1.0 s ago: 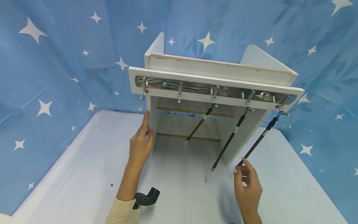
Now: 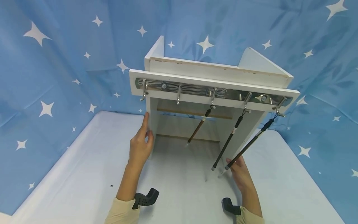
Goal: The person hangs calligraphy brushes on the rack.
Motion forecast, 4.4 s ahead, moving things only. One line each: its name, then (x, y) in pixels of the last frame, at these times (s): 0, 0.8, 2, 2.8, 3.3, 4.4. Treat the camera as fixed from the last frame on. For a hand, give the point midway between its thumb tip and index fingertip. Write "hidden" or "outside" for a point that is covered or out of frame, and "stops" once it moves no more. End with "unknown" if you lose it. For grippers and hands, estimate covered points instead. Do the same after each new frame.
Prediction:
dark brown calligraphy brush with gold lettering: hidden (129, 192) (131, 179) (131, 173) (129, 147) (135, 139)
left hand: (151, 123) (152, 128) (134, 172) (134, 162) (129, 139) (131, 137)

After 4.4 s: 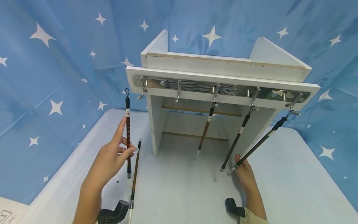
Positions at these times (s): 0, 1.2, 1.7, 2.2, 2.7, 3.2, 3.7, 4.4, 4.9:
dark brown calligraphy brush with gold lettering: (129, 139) (132, 143) (135, 143) (137, 146) (135, 148) (134, 147) (133, 147) (133, 145) (135, 144)
left hand: (132, 136) (137, 141) (141, 141) (142, 144) (140, 146) (139, 145) (138, 143) (138, 141) (141, 141)

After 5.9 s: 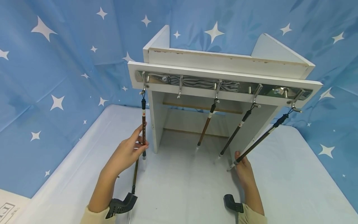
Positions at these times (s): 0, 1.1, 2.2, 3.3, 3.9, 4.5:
golden-brown calligraphy brush with black ends: (136, 170) (136, 170) (137, 169) (136, 166) (138, 152) (141, 146)
left hand: (149, 137) (152, 141) (144, 156) (142, 153) (144, 140) (145, 134)

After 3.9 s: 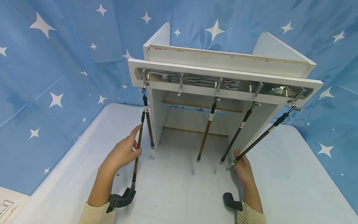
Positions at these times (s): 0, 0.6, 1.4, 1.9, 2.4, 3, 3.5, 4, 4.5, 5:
golden-brown calligraphy brush with black ends: (138, 151) (141, 145) (140, 137) (143, 140) (153, 144) (159, 143) stops
left hand: (144, 138) (145, 133) (141, 130) (144, 134) (156, 140) (163, 142) stops

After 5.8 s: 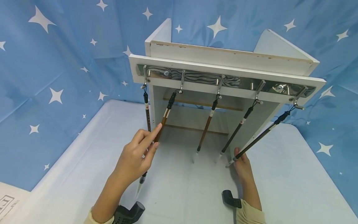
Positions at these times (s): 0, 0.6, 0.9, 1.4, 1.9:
golden-brown calligraphy brush with black ends: (158, 138) (158, 136) (160, 135) (166, 134) (170, 131)
left hand: (162, 136) (162, 136) (163, 136) (168, 136) (171, 136)

